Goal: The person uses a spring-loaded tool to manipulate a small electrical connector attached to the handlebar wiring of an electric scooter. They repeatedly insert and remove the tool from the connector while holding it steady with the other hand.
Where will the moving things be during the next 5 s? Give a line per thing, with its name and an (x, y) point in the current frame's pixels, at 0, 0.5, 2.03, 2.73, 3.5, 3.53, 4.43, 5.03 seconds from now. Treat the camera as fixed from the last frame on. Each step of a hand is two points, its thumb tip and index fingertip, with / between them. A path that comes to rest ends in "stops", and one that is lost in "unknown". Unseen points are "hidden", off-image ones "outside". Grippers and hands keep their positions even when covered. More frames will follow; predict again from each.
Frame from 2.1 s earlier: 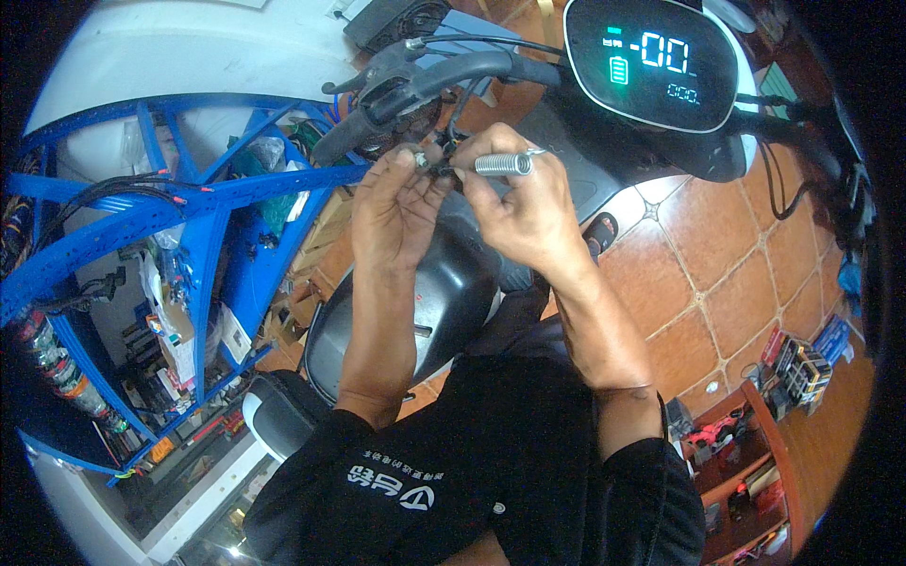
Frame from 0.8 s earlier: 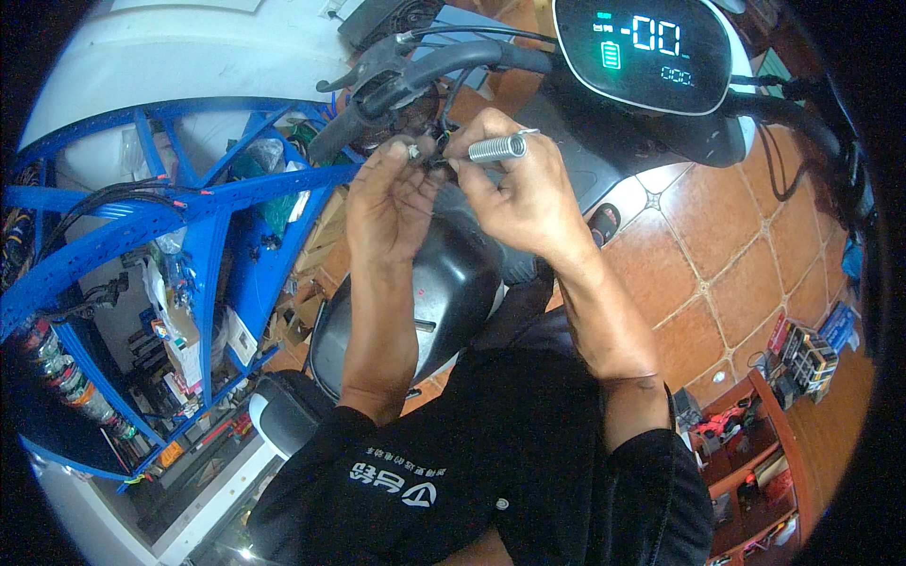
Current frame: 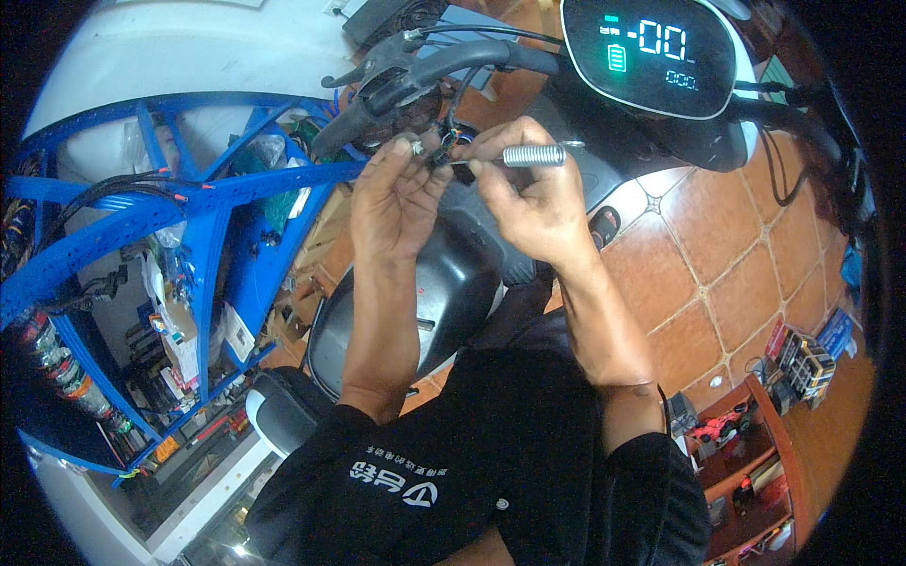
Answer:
metal pick tool with coiled spring handle: (514, 157) (506, 165) (506, 173) (503, 167) (493, 167) (496, 167) (516, 167) (502, 161)
small white connector insert: (418, 146) (422, 149) (436, 146) (438, 146) (434, 145) stops
left hand: (399, 146)/(410, 134) (401, 148)/(413, 135) (417, 140)/(429, 133) stops

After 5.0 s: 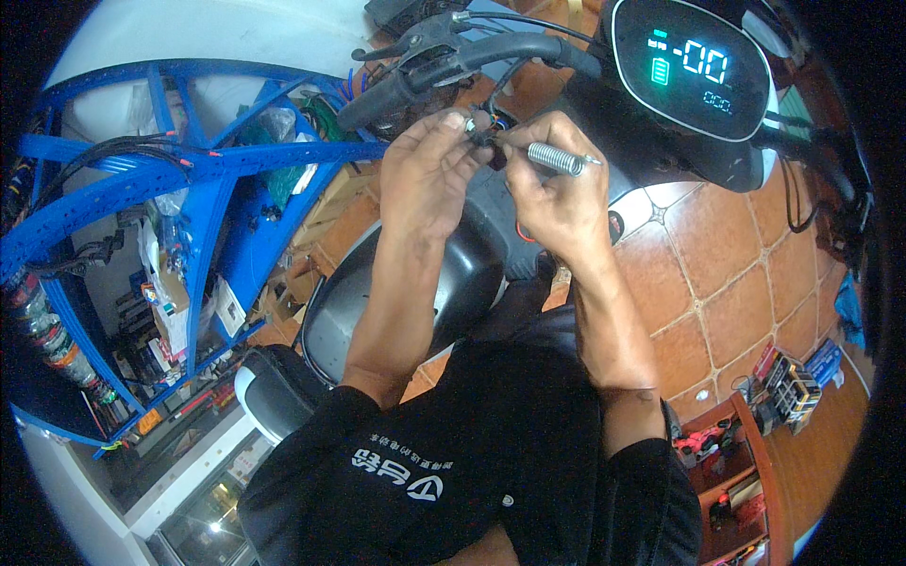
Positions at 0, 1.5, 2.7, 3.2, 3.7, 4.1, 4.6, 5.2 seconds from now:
metal pick tool with coiled spring handle: (539, 154) (531, 156) (657, 216) (614, 209) (598, 196) (573, 194) (560, 188) (558, 185)
small black wired connector: (480, 139) (481, 140) (489, 167) (487, 157) (484, 153) (491, 148) (494, 147) (501, 152)
small white connector insert: (469, 125) (469, 125) (470, 155) (468, 147) (465, 140) (473, 136) (477, 135) (492, 139)
left hand: (451, 118)/(461, 115) (450, 116)/(461, 114) (444, 149)/(462, 144) (444, 142)/(459, 142) (439, 135)/(462, 134) (448, 130)/(469, 128) (453, 130)/(471, 121) (474, 133)/(486, 124)
right hand: (518, 153)/(521, 146) (514, 154)/(517, 146) (621, 202)/(641, 202) (578, 201)/(592, 195) (557, 190)/(570, 185) (536, 177)/(548, 174) (527, 173)/(536, 163) (533, 176)/(538, 167)

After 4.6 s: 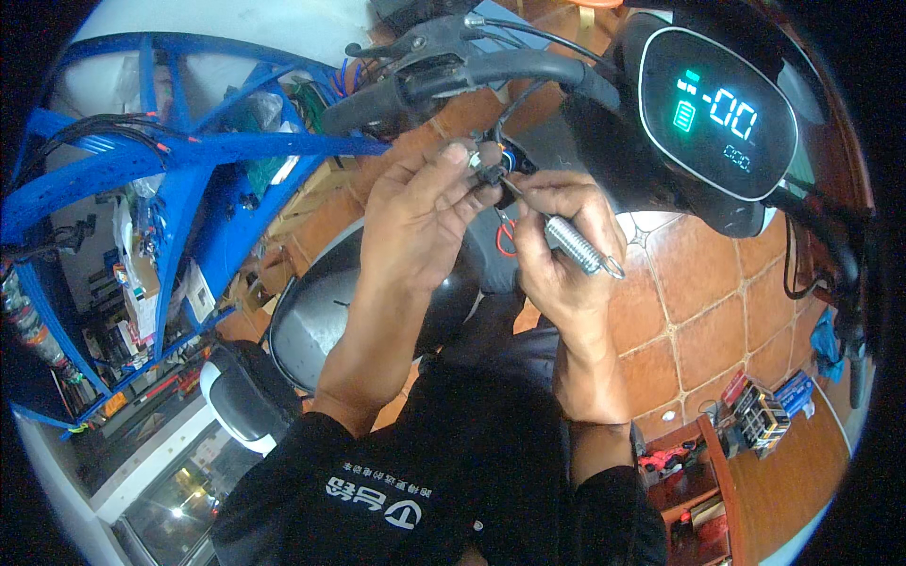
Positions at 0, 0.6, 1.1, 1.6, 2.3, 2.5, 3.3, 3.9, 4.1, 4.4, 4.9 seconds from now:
metal pick tool with coiled spring handle: (558, 229) (556, 225) (588, 189) (620, 156) (571, 207) (548, 198) (557, 199) (564, 199) (593, 200) (586, 196) (589, 193)
small white connector insert: (474, 158) (490, 164) hidden hidden (481, 168) (484, 174) (490, 179) (497, 178) (530, 177) stops
left hand: (449, 150)/(469, 141) (471, 157)/(485, 145) (511, 138)/(516, 142) (510, 124)/(521, 127) (459, 164)/(478, 153) (461, 173)/(475, 160) (469, 193)/(475, 166) (462, 183)/(475, 155) (458, 170)/(469, 149) (460, 157)/(455, 135) (483, 169)/(484, 159)
right hand: (523, 207)/(536, 200) (529, 211)/(537, 204) (547, 172)/(548, 166) (585, 157)/(590, 152) (518, 196)/(523, 179) (490, 193)/(502, 176) (489, 193)/(498, 180) (495, 192)/(504, 179) (525, 192)/(529, 183) stops

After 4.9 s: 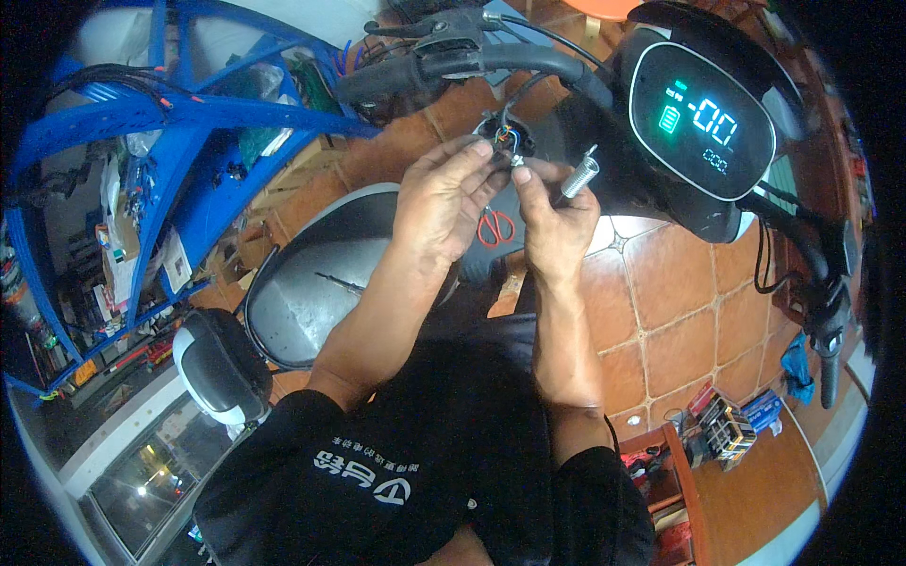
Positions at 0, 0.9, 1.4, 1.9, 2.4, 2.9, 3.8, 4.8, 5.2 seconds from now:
metal pick tool with coiled spring handle: (576, 180) (574, 178) (568, 173) (560, 168) (563, 165) (556, 164) stops
small white connector insert: (517, 161) (516, 171) (511, 168) (507, 164) (508, 163) (505, 161) (502, 164) (500, 168) (498, 172)
left hand: (481, 147)/(483, 139) (487, 159)/(490, 148) (484, 162)/(487, 149) (486, 162)/(488, 148) (488, 162)/(492, 149) (487, 161)/(491, 149) (481, 162)/(486, 150) (482, 166)/(489, 157) (480, 170)/(483, 161)
right hand: (517, 171)/(521, 169) (520, 178)/(521, 179) (516, 175)/(517, 178) (511, 172)/(511, 176) (513, 168)/(512, 173) (510, 168)/(512, 172) (503, 173)/(506, 164) (502, 178)/(502, 165) (502, 182)/(502, 169)

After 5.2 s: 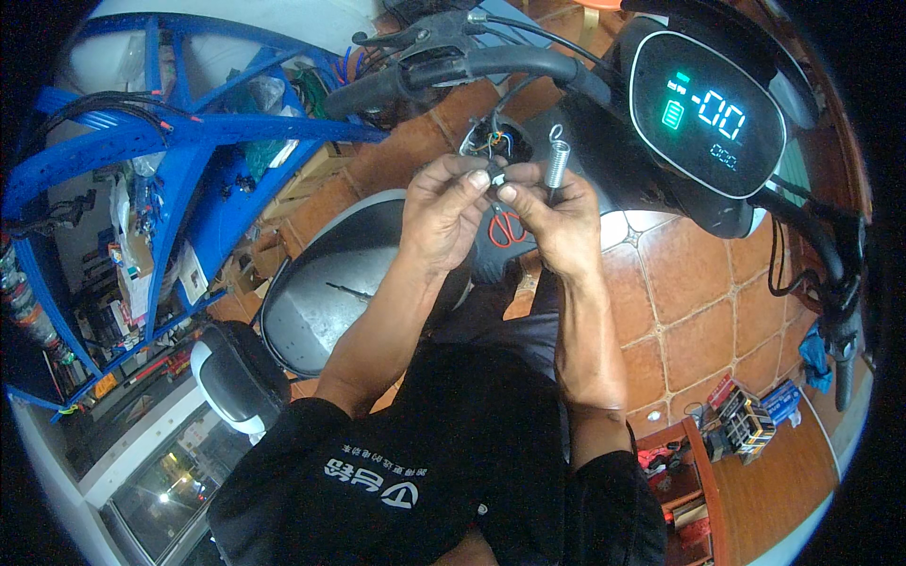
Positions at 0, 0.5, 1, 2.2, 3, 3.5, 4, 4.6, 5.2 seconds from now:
right hand: (502, 190)/(503, 176) (505, 186)/(509, 179) (507, 187)/(513, 182) (507, 185)/(511, 180) (510, 186)/(519, 184) (508, 187)/(517, 182) (503, 187)/(508, 181) (508, 182)/(515, 182) (521, 182)/(521, 180)

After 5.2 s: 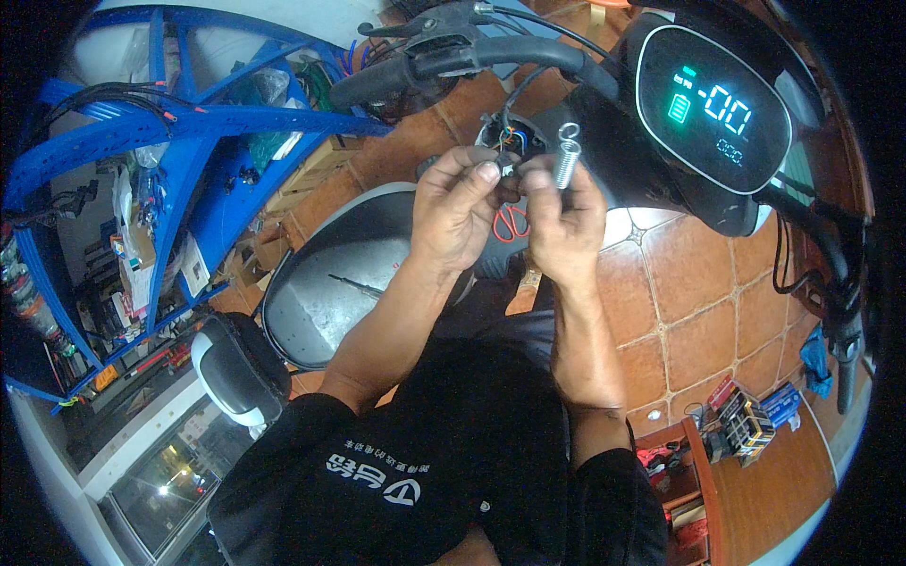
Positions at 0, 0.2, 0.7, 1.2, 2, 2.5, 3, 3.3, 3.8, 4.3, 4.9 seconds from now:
metal pick tool with coiled spring handle: (565, 167) (624, 198) (562, 233) (559, 228) (580, 228) (563, 201) (566, 198) (561, 199) (533, 212) (540, 211) (552, 211)
left hand: (487, 170)/(492, 157) (479, 163)/(487, 153) (470, 157)/(485, 148) (474, 159)/(486, 151) (475, 162)/(485, 152) (478, 166)/(486, 156) stops
right hand: (527, 173)/(527, 171) (599, 181)/(578, 162) (525, 200)/(528, 188) (523, 196)/(527, 183) (539, 196)/(547, 180) (513, 180)/(530, 161) (512, 180)/(528, 157) (510, 181)/(524, 161) (506, 176)/(518, 168) (510, 177)/(519, 171) (515, 178)/(523, 170)

